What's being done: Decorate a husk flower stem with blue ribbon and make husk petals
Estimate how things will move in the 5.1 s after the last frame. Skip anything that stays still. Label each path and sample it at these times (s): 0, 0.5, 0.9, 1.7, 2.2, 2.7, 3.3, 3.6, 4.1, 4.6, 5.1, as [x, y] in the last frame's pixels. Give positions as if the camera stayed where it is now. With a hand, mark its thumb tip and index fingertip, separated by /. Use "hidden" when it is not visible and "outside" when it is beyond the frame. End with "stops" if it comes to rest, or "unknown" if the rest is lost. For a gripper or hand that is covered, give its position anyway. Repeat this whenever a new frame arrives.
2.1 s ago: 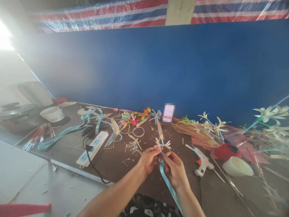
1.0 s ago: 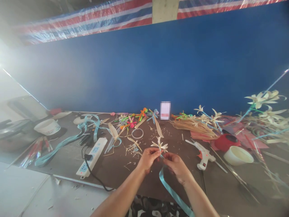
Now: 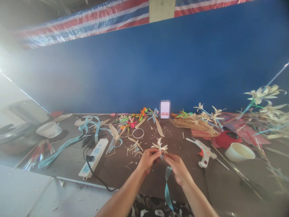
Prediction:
cream husk flower on wire stem: [160, 147] [161, 148] [157, 146] [156, 143] [147, 135] [160, 144] [162, 146] [163, 148] [163, 148] [158, 147] [157, 149]
light blue ribbon strip: [167, 184] [166, 185] [165, 185] [157, 164] [170, 161] [165, 176] [164, 173] [169, 170] [173, 186] [173, 187] [170, 197]
left hand: [161, 152]/[163, 152] [163, 154]/[164, 154] [162, 151]/[163, 153] [161, 149]/[160, 148] [147, 138]/[147, 137] [161, 150]/[161, 150] [161, 152]/[162, 154] [163, 154]/[165, 155] [165, 155]/[166, 156] [164, 154]/[165, 155] [162, 153]/[161, 152]
right hand: [164, 156]/[164, 160] [165, 156]/[165, 159] [163, 158]/[162, 158] [164, 180]/[157, 172] [174, 168]/[172, 162] [162, 154]/[156, 158] [164, 157]/[165, 158] [168, 156]/[170, 158] [170, 155]/[171, 159] [169, 158]/[169, 160] [166, 164]/[162, 161]

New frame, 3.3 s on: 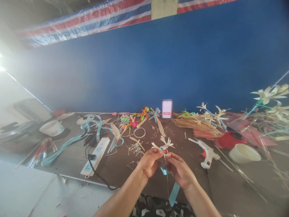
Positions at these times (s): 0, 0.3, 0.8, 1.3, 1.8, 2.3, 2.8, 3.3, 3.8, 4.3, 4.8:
cream husk flower on wire stem: [164, 146] [165, 148] [165, 148] [160, 147] [159, 149] [145, 135] [162, 142] [164, 144] [163, 148] [158, 147] [163, 152]
light blue ribbon strip: [166, 173] [171, 170] [176, 187] [176, 188] [172, 198] [158, 176] [162, 181] [176, 188] [179, 188] [177, 169] [174, 185]
left hand: [163, 152]/[164, 154] [165, 154]/[167, 155] [167, 155]/[168, 156] [166, 154]/[167, 155] [164, 154]/[163, 152] [149, 139]/[148, 138] [166, 149]/[165, 149] [166, 152]/[166, 152] [168, 156]/[168, 156] [162, 154]/[163, 156] [166, 159]/[168, 161]
right hand: [166, 157]/[167, 158] [170, 156]/[172, 158] [172, 156]/[173, 160] [171, 158]/[171, 160] [169, 165]/[164, 161] [170, 184]/[163, 174] [167, 158]/[165, 154] [171, 155]/[171, 158] [178, 157]/[178, 156] [176, 168]/[174, 155] [167, 160]/[167, 165]

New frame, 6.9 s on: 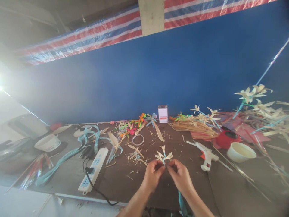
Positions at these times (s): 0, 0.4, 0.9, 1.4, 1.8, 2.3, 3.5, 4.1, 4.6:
cream husk flower on wire stem: [163, 157] [163, 157] [164, 156] [158, 150] [159, 149] [133, 132] [158, 148] [161, 149] [164, 149]
light blue ribbon strip: [182, 201] [183, 203] [183, 202] [184, 186] [196, 181] [170, 156] [183, 160] stops
left hand: [165, 167]/[166, 166] [165, 166]/[166, 166] [167, 167]/[167, 167] [161, 158]/[160, 158] [162, 159]/[161, 159] [137, 140]/[135, 140] [161, 155]/[162, 154] [163, 157]/[163, 156] [164, 156]/[166, 157]
right hand: [169, 166]/[170, 169] [170, 165]/[169, 168] [171, 164]/[170, 167] [175, 158]/[174, 159] [187, 157]/[185, 155] [191, 163]/[187, 164] [165, 157]/[162, 157] [165, 158]/[165, 160] [166, 159]/[165, 159]

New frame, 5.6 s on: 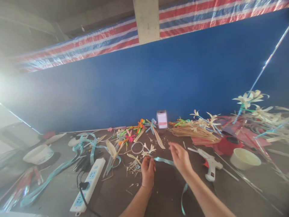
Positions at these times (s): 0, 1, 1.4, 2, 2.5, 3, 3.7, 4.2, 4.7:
cream husk flower on wire stem: [148, 151] [152, 150] [152, 149] [155, 153] [159, 153] [158, 154] [157, 154] [160, 155] [163, 155]
light blue ribbon strip: [171, 163] [177, 165] [175, 162] [188, 194] [187, 174] stops
left hand: [153, 159]/[154, 162] [156, 157]/[157, 160] [156, 157]/[157, 159] [160, 161]/[160, 161] [162, 161]/[162, 161] [161, 164]/[162, 163] [160, 163]/[161, 162] [163, 165]/[166, 164] [163, 164]/[164, 165]
right hand: [172, 148]/[168, 144] [161, 122]/[164, 112] [161, 130]/[161, 122] [166, 158]/[164, 159] [166, 161]/[164, 163] [166, 165]/[165, 166] [165, 165]/[163, 166] [166, 163]/[164, 164] [166, 162]/[165, 164]

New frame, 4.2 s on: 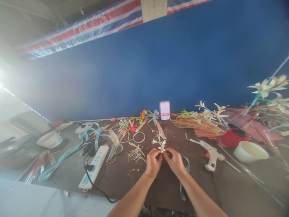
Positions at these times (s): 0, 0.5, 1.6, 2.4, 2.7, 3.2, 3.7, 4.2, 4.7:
cream husk flower on wire stem: [160, 145] [163, 145] [163, 145] [163, 146] [164, 144] [161, 145] [159, 145] [136, 131] [113, 119]
light blue ribbon strip: [187, 164] [187, 164] [182, 181] [182, 182] [182, 183] [181, 181] [183, 165] [152, 146] [147, 144]
left hand: [162, 154]/[166, 152] [163, 153]/[164, 154] [163, 155]/[159, 146] [163, 155]/[161, 149] [163, 153]/[164, 155] [161, 152]/[163, 155] [160, 152]/[163, 151] [139, 138]/[141, 137] [118, 125]/[119, 124]

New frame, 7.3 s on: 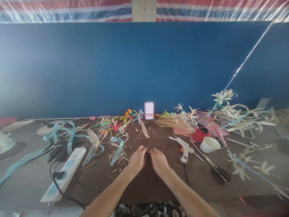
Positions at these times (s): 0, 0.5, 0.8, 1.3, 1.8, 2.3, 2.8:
small thin husk strip: hidden hidden [149, 157] [147, 156] [143, 158] [144, 152] hidden
left hand: [145, 155]/[150, 149] [147, 158]/[149, 158] [147, 157]/[149, 154] [146, 154]/[147, 155] [143, 154]/[144, 157] [143, 148]/[144, 151] [146, 146]/[146, 147]
right hand: [154, 155]/[150, 153] [157, 160]/[154, 158] [153, 158]/[152, 160] [149, 157]/[147, 162] [146, 160]/[146, 162] [151, 141]/[150, 140] [152, 137]/[152, 137]

